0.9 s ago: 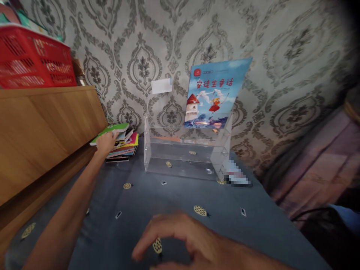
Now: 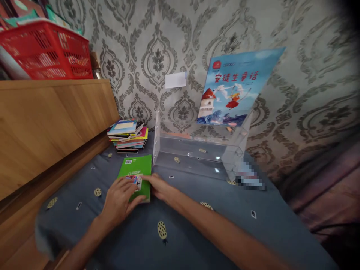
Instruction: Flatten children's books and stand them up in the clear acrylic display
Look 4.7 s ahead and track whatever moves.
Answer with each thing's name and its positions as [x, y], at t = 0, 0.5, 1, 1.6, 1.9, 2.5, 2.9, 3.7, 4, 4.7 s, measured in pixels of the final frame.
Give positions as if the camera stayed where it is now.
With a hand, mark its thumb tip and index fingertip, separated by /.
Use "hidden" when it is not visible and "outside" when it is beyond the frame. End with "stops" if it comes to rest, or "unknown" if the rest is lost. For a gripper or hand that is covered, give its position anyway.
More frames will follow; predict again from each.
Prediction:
green illustrated book: [135, 180] [135, 193] [149, 207] [152, 207] [153, 204] [152, 207] [154, 209] [208, 229] stops
left hand: [141, 190]/[139, 189] [125, 160]/[126, 159] [130, 134]/[129, 131] [129, 134]/[129, 132] [132, 132]/[133, 130] [132, 135]/[131, 131] [140, 176]/[139, 170] [184, 193]/[187, 187] [183, 192]/[185, 187] [179, 191]/[182, 180]
right hand: [138, 170]/[138, 174] [147, 195]/[148, 186] [163, 204]/[159, 198] [167, 205]/[159, 198] [167, 205]/[159, 198] [167, 205]/[159, 199] [168, 207]/[162, 201] [226, 238]/[217, 232] [231, 232]/[239, 246] [184, 199]/[178, 184]

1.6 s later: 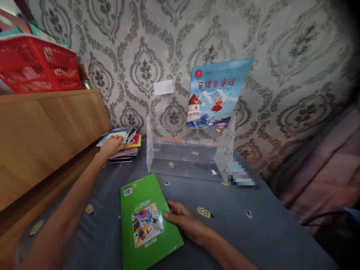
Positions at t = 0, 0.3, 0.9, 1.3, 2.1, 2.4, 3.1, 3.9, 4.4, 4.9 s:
green illustrated book: [147, 220] [147, 218] [146, 221] [148, 221] [201, 236] [201, 237] [200, 236] stops
left hand: [122, 143]/[121, 141] [125, 140]/[126, 138] [125, 144]/[124, 139] [134, 186]/[134, 179] [181, 200]/[183, 193] [179, 199]/[181, 193] [175, 198]/[178, 186] [171, 194]/[175, 186] [168, 193]/[178, 190] [170, 194]/[181, 190]
right hand: [163, 216]/[155, 208] [164, 216]/[156, 208] [163, 215]/[155, 209] [164, 218]/[158, 211] [225, 245]/[216, 238] [230, 237]/[239, 251] [181, 206]/[175, 191] [212, 205]/[205, 191] [214, 206]/[207, 192] [215, 206]/[207, 192]

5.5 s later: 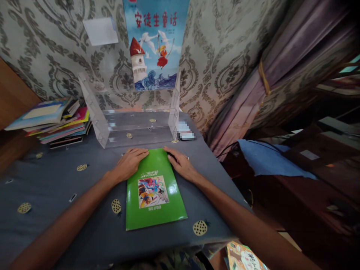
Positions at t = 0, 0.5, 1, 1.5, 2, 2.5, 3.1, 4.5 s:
green illustrated book: [152, 187] [152, 187] [151, 187] [152, 188] [152, 185] [153, 186] [150, 180] [150, 175]
left hand: [136, 159]/[150, 154] [153, 154]/[164, 153] [154, 155]/[166, 152] [156, 157]/[168, 155] [164, 179]/[176, 177] [181, 229]/[185, 206] [170, 208]/[181, 196] [127, 155]/[133, 149]
right hand: [168, 156]/[161, 149] [169, 152]/[164, 144] [170, 151]/[164, 143] [170, 151]/[165, 144] [169, 152]/[164, 145] [169, 154]/[164, 147] [169, 155]/[163, 147] [151, 164]/[145, 157]

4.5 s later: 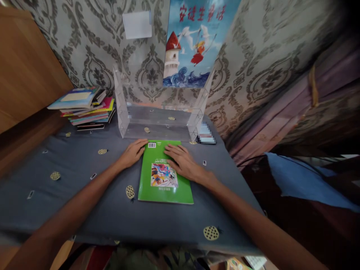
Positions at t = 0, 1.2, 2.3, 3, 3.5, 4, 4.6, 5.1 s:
left hand: [144, 148]/[150, 143] [145, 149]/[150, 144] [146, 149]/[151, 144] [146, 149]/[150, 144] [146, 149]/[150, 144] [149, 149]/[154, 144] [173, 149]/[179, 146] [176, 152]/[184, 150]
right hand: [167, 161]/[161, 153] [158, 173]/[153, 158] [175, 155]/[173, 146] [181, 186]/[177, 167] [186, 205]/[179, 183] stops

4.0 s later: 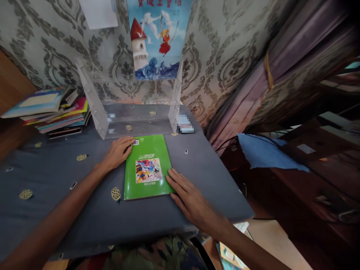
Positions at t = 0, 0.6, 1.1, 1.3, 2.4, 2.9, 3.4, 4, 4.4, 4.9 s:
green illustrated book: [147, 166] [148, 167] [148, 167] [148, 167] [149, 166] [148, 166] [148, 166] [149, 165] [154, 160] [144, 143]
left hand: [132, 147]/[137, 141] [156, 142]/[162, 138] [159, 145]/[166, 142] [161, 150]/[168, 148] [154, 204]/[168, 196] [125, 199]/[139, 186] [123, 188]/[143, 189] [127, 172]/[141, 166] [130, 169]/[141, 157] [121, 137]/[126, 136]
right hand: [172, 194]/[163, 175] [173, 194]/[164, 176] [172, 194]/[163, 177] [175, 193]/[166, 175] [174, 194]/[167, 176] [172, 196]/[166, 174] [171, 197]/[165, 175] [171, 197]/[167, 174] [179, 173]/[176, 156] [169, 153]/[167, 153]

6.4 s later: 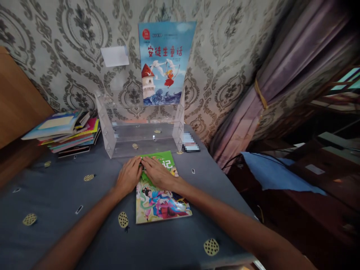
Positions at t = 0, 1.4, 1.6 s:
left hand: [140, 166]/[143, 159] [154, 163]/[161, 158] [162, 161]/[169, 157]
right hand: [145, 171]/[139, 162] [177, 149]/[168, 149] [178, 149]/[171, 148]

